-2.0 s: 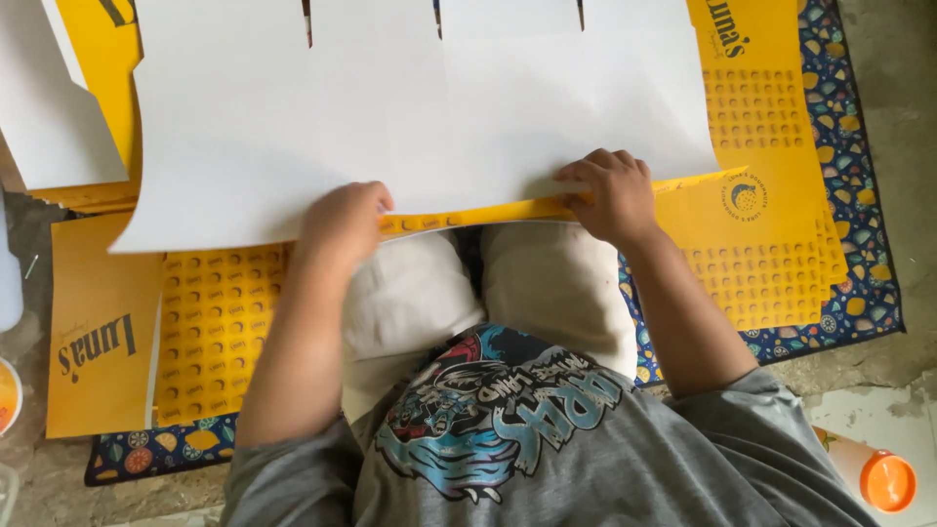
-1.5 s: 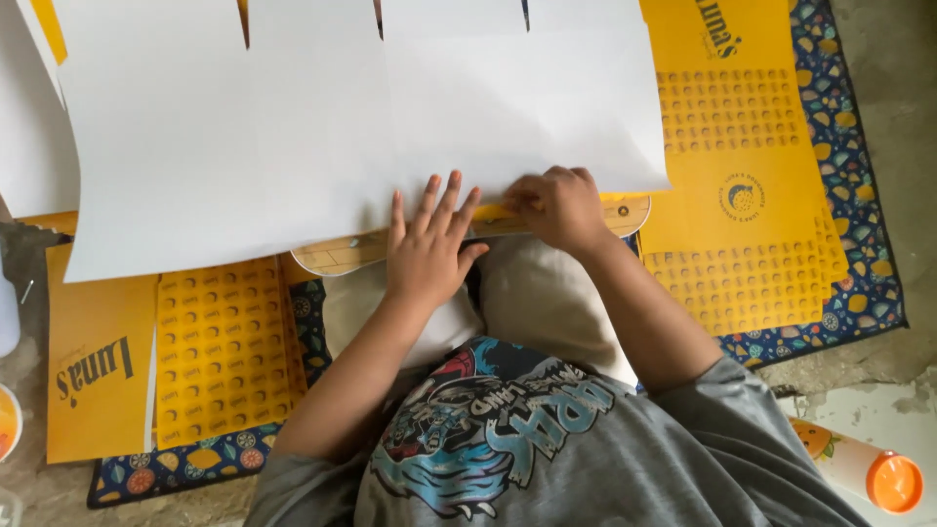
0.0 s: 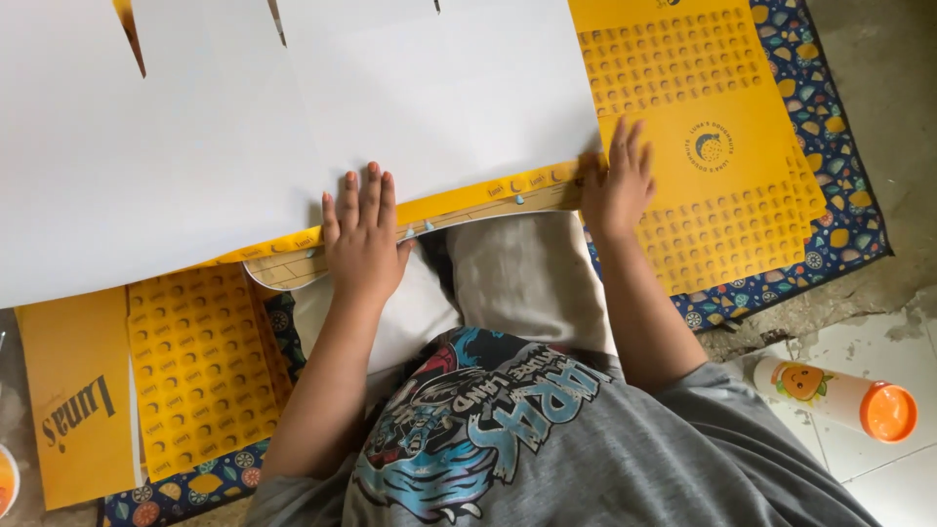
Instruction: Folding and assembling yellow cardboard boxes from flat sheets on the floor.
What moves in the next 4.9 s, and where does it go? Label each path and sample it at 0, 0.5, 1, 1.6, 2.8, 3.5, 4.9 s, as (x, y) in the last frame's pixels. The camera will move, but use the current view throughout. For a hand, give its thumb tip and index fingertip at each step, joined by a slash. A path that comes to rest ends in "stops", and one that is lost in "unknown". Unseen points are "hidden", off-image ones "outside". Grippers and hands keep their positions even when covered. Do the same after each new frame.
yellow and white cardboard box sheet: (293, 132) (298, 136) (301, 133) (467, 106) (479, 97) (479, 91) (509, 83)
left hand: (409, 243)/(388, 177) (406, 240)/(387, 177) (348, 245)/(328, 224) (458, 227)/(456, 229) (524, 233)/(509, 167) (305, 219)/(258, 175) (372, 254)/(306, 204)
right hand: (589, 160)/(623, 120) (507, 167)/(589, 122) (614, 148)/(602, 147) (503, 234)/(531, 185) (504, 185)/(500, 138) (454, 204)/(468, 114) (549, 164)/(631, 83)

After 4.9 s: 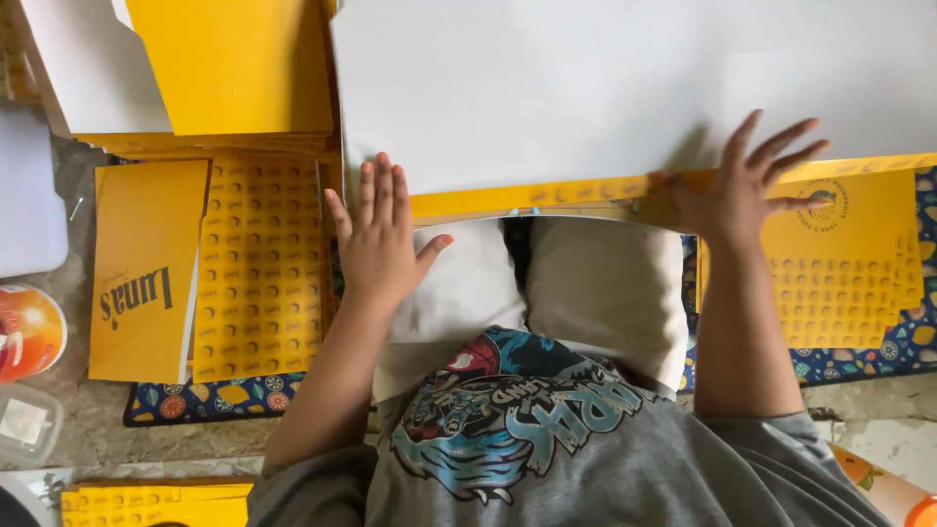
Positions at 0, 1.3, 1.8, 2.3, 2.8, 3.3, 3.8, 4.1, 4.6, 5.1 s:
yellow and white cardboard box sheet: (637, 85) (621, 87) (576, 99) (502, 89) (469, 93) (374, 90) (372, 89) (362, 80) (599, 106) (591, 126)
left hand: (450, 234)/(395, 169) (427, 245)/(377, 193) (462, 228)/(450, 185) (501, 241)/(512, 182) (505, 245)/(501, 183) (502, 231)/(521, 188) (506, 224)/(557, 193) (511, 238)/(553, 203) (523, 247)/(522, 246) (472, 220)/(478, 222)
right hand: (650, 177)/(763, 108) (549, 219)/(552, 189) (493, 234)/(494, 196) (523, 229)/(534, 187) (616, 204)/(624, 175) (630, 208)/(635, 191) (660, 202)/(660, 203) (673, 208)/(678, 218) (603, 357)/(603, 376) (574, 314)/(557, 312)

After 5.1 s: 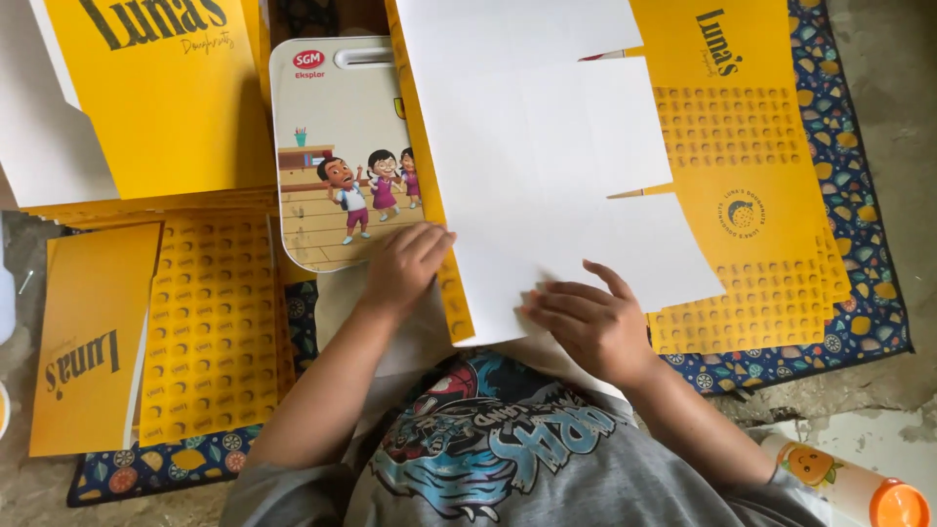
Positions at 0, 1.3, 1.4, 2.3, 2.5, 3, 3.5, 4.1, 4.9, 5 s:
yellow and white cardboard box sheet: (545, 146) (518, 102) (516, 101) (520, 100) (522, 105) (510, 105) (515, 102) (514, 106) stops
left hand: (446, 238)/(452, 240) (415, 198)/(399, 139) (421, 212)/(417, 155) (415, 226)/(394, 200) (415, 238)/(403, 204) (401, 231)/(394, 230) (422, 211)/(401, 177) (412, 166)/(391, 156) (391, 126)/(376, 116) (393, 138)/(382, 102)
right hand: (545, 315)/(529, 315) (486, 228)/(488, 167) (487, 228)/(491, 164) (488, 223)/(498, 160) (490, 221)/(505, 156) (487, 229)/(500, 158) (487, 229)/(497, 164) stops

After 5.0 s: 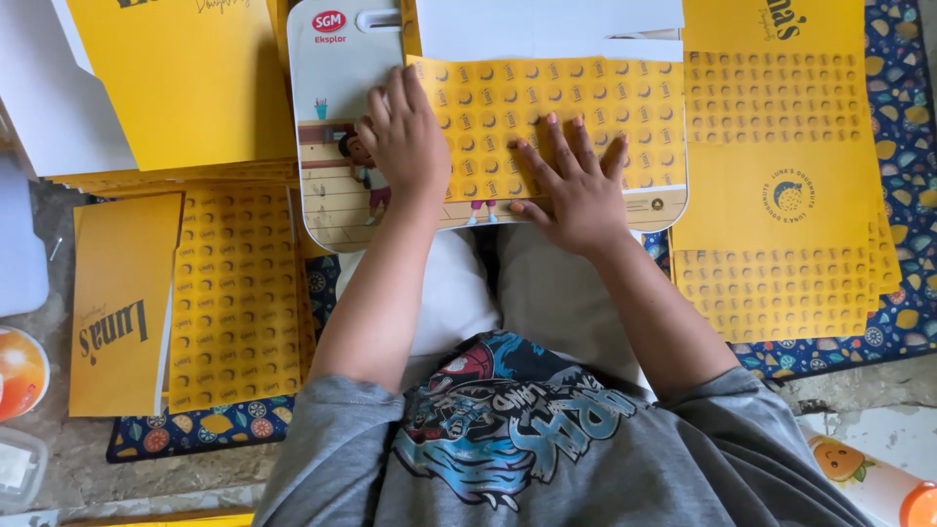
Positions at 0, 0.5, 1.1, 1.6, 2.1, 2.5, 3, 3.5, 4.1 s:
yellow and white cardboard box sheet: (546, 81) (552, 81) (556, 74) (552, 77) (549, 71) (566, 74) (471, 216) (472, 224) (474, 227)
left hand: (419, 109)/(409, 69) (449, 103)/(408, 62) (443, 129)/(419, 68) (427, 102)/(418, 76) (428, 84)/(408, 85) (408, 28)/outside (408, 112)/(431, 83) (439, 147)/(412, 93) (508, 144)/(489, 83)
right hand: (512, 206)/(525, 143) (484, 228)/(501, 151) (437, 148)/(444, 93) (624, 132)/(661, 81) (616, 132)/(654, 86) (705, 156)/(752, 105) (547, 147)/(571, 87) (449, 135)/(459, 89) (516, 150)/(542, 96)

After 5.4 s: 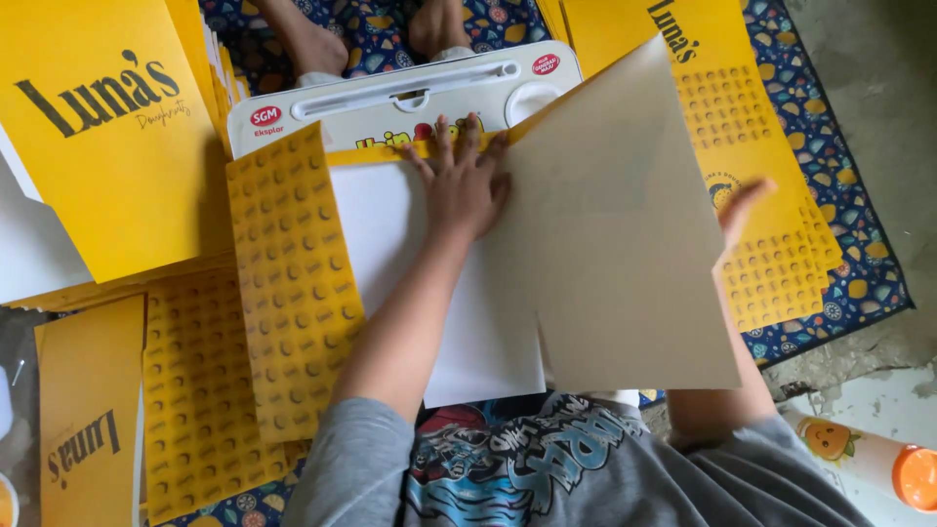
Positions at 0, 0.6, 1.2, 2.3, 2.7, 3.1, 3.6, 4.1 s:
yellow and white cardboard box sheet: (476, 256) (444, 260) (388, 271) (443, 250) (435, 254) (433, 257) (425, 267) (421, 266)
left hand: (505, 177)/(504, 136) (469, 177)/(465, 168) (227, 108)/(219, 74) (369, 107)/(356, 112) (379, 110)/(370, 119) (398, 136)/(385, 124) (401, 143)/(395, 136) (424, 134)/(414, 139)
right hand: (750, 198)/(707, 142) (491, 170)/(503, 118) (435, 209)/(471, 136) (486, 201)/(464, 130) (491, 203)/(461, 126) (470, 193)/(472, 115) (534, 110)/(529, 121) (520, 94)/(532, 127)

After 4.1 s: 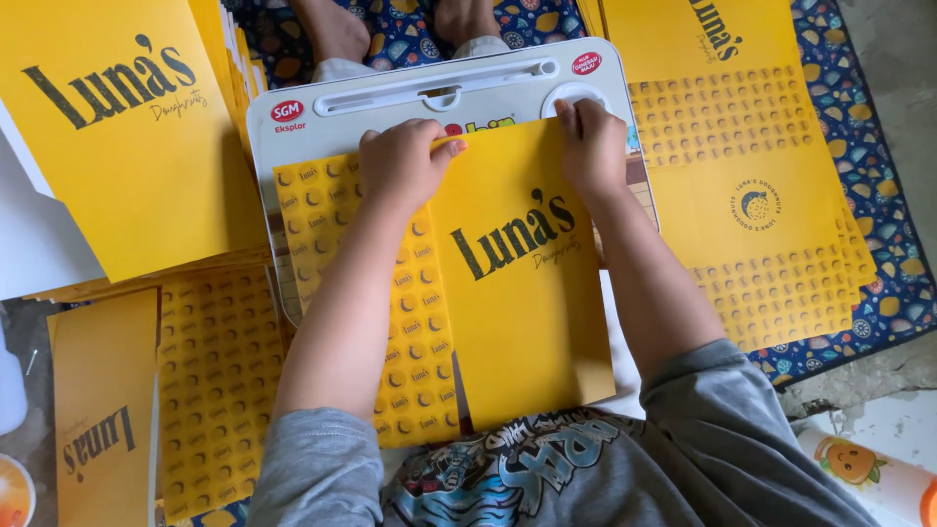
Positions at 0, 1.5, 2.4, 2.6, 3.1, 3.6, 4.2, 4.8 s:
yellow and white cardboard box sheet: (447, 278) (410, 209) (449, 151) (438, 157) (434, 161) (434, 157) (433, 164) (433, 165)
left hand: (456, 141)/(443, 144) (285, 102)/(289, 118) (479, 288)/(466, 247) (466, 282)/(453, 231) (482, 290)/(463, 244) (458, 270)/(375, 208) (383, 285)/(320, 237) (375, 314)/(326, 270)
right hand: (559, 101)/(568, 135) (592, 178)/(591, 164) (490, 223)/(496, 171) (478, 241)/(485, 178) (471, 265)/(465, 196) (469, 276)/(470, 190) (468, 268)/(470, 186) (465, 264)/(470, 184)

